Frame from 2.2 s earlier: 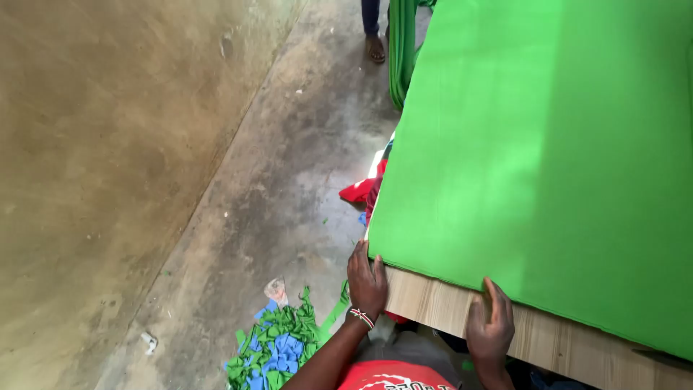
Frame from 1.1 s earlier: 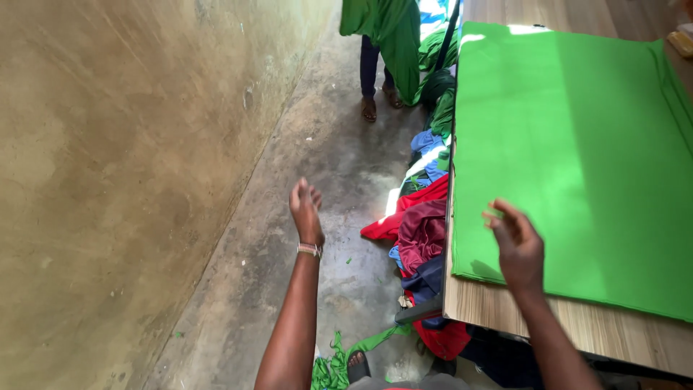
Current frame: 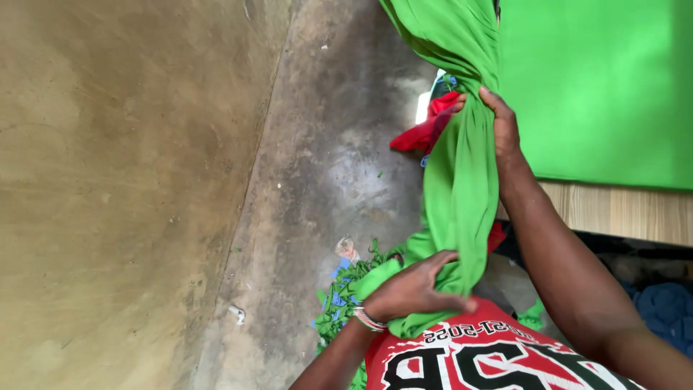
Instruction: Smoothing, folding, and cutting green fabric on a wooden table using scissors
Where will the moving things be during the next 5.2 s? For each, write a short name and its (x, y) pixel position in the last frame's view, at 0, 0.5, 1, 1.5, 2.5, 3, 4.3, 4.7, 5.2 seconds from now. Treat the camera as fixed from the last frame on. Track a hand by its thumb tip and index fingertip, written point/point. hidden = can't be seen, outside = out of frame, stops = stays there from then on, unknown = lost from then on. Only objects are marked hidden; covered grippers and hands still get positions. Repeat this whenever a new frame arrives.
green fabric sheet: (460, 163) (405, 203) (349, 194) (328, 151) (426, 75) (411, 111) (429, 107) (427, 108) (425, 122)
left hand: (474, 308)/(458, 252) (359, 256)/(361, 252) (185, 267)/(189, 244) (131, 195)/(127, 182) (451, 141)/(410, 117) (406, 194)/(401, 174) (448, 179)/(447, 178) (452, 192)/(447, 203) (459, 206)/(462, 205)
right hand: (479, 88)/(469, 97) (454, 205)/(442, 192) (451, 266)/(450, 247) (476, 292)/(461, 283) (432, 248)/(442, 252) (494, 181)/(489, 184) (468, 200)/(474, 199) (467, 210)/(466, 202) (469, 222)/(468, 214)

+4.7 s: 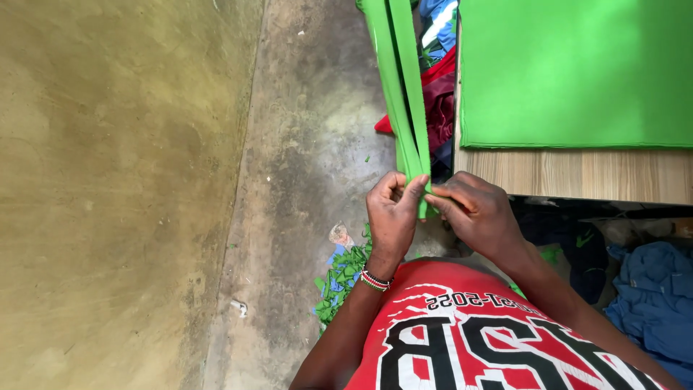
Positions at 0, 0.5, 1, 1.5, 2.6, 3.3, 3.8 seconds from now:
green fabric sheet: (401, 92) (402, 110) (399, 125) (404, 115) (414, 57) (430, 73) (415, 99)
left hand: (419, 179)/(416, 189) (425, 193)/(429, 191) (412, 204)/(421, 204) (417, 204)/(419, 215) (405, 186)/(399, 175) (396, 183)/(397, 176) (400, 204)/(404, 194)
right hand: (433, 196)/(432, 189) (436, 208)/(433, 201) (427, 219)/(419, 212) (412, 231)/(419, 240) (410, 191)/(425, 197) (409, 198)/(413, 196) (417, 216)/(420, 215)

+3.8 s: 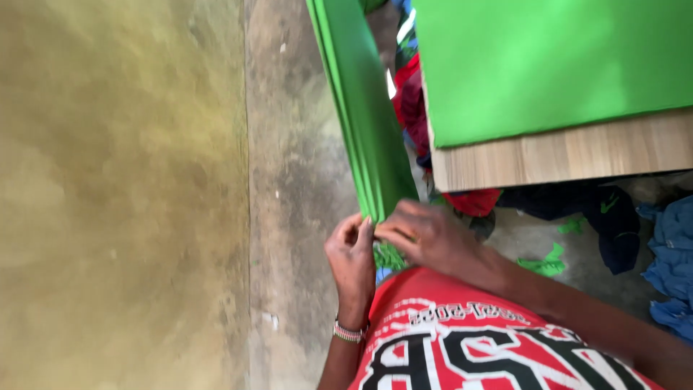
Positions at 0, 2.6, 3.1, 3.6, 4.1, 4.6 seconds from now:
green fabric sheet: (363, 119) (254, 84) (422, 45) outside outside outside
right hand: (381, 235)/(384, 233) (447, 192)/(445, 185) outside outside outside outside

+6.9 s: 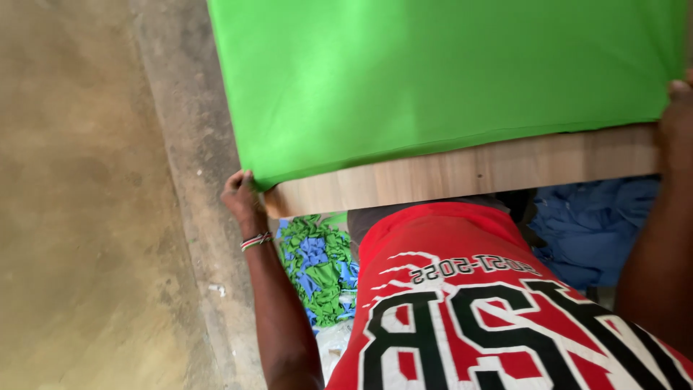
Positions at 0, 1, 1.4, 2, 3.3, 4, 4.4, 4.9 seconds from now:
green fabric sheet: (433, 70) (401, 40) (384, 30) (386, 41) (513, 79) (573, 47) (583, 41) (579, 38)
black-handled scissors: (682, 96) (682, 96) (690, 99) outside outside outside outside outside
left hand: (250, 174)/(247, 171) (244, 175)/(244, 173) (246, 179)/(248, 173) (379, 106)/(348, 77) (645, 104)/(672, 115) (684, 100)/(686, 111) (685, 103)/outside (689, 105)/(691, 119)
right hand: (679, 84)/(688, 73) (666, 88)/(680, 89) outside outside outside outside outside outside

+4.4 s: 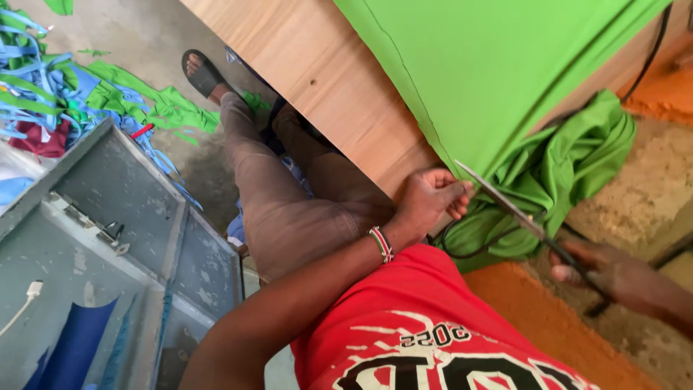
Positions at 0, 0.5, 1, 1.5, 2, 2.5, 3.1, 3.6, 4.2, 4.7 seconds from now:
green fabric sheet: (493, 65) (495, 58) (493, 52) (489, 44) (489, 39) (490, 29) (488, 7) outside outside outside
black-handled scissors: (531, 224) (511, 222) (500, 212) (489, 199) (479, 182) (472, 163) (447, 117) (429, 84) (407, 24) outside
left hand: (471, 183)/(466, 194) (471, 187)/(460, 196) (467, 184)/(459, 195) (468, 181)/(460, 194) (471, 182)/(467, 200) (467, 187)/(465, 193) (478, 194)/(465, 198) (472, 197)/(473, 210) (480, 191)/(473, 201) (477, 197)/(473, 210)
right hand: (553, 273)/(561, 274) (517, 269)/(545, 275) (507, 256)/(545, 256) (497, 242)/(529, 243) (490, 230)/(519, 234) (486, 211)/(497, 218) (459, 178)/(478, 185) (438, 143)/(480, 151) (433, 96)/(458, 114) (401, 40)/(437, 73)

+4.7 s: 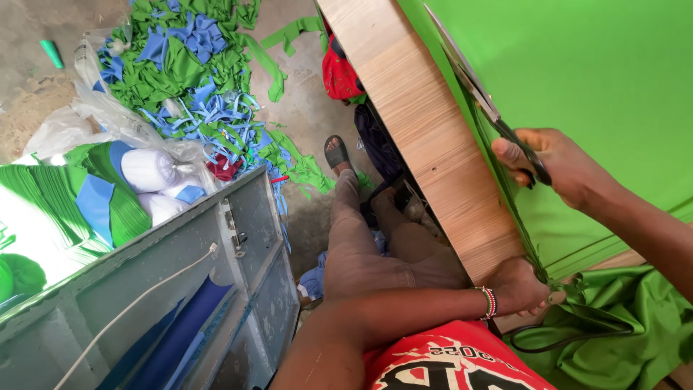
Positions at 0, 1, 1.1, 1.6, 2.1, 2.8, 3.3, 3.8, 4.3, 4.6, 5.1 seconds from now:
green fabric sheet: (585, 97) (581, 106) (577, 101) (567, 89) (573, 65) (590, 38) (594, 13) outside (564, 51) stops
black-handled scissors: (484, 103) (448, 45) (446, 42) (446, 20) outside outside outside outside (511, 40) (529, 149) outside
thin green fabric strip: hidden hidden hidden hidden hidden hidden hidden (489, 132) (463, 114) (389, 111) (311, 58)
left hand: (550, 294)/(544, 306) (562, 302)/(533, 310) (566, 293)/(542, 309) (575, 293)/(545, 312) (577, 301)/(549, 313) (580, 296)/(549, 305) (582, 296)/(564, 289) (579, 289)/(562, 272) (468, 267)/(473, 267) (183, 81)/(195, 87) (332, 86)/(295, 76)
right hand: (496, 143)/(518, 168) (442, 89)/(488, 109) (443, 81)/(479, 113) (440, 60)/(473, 90) (445, 24)/(468, 60) outside/(441, 25) outside outside (488, 106)/(532, 136) (511, 195)/(526, 210) (649, 194)/(626, 225)

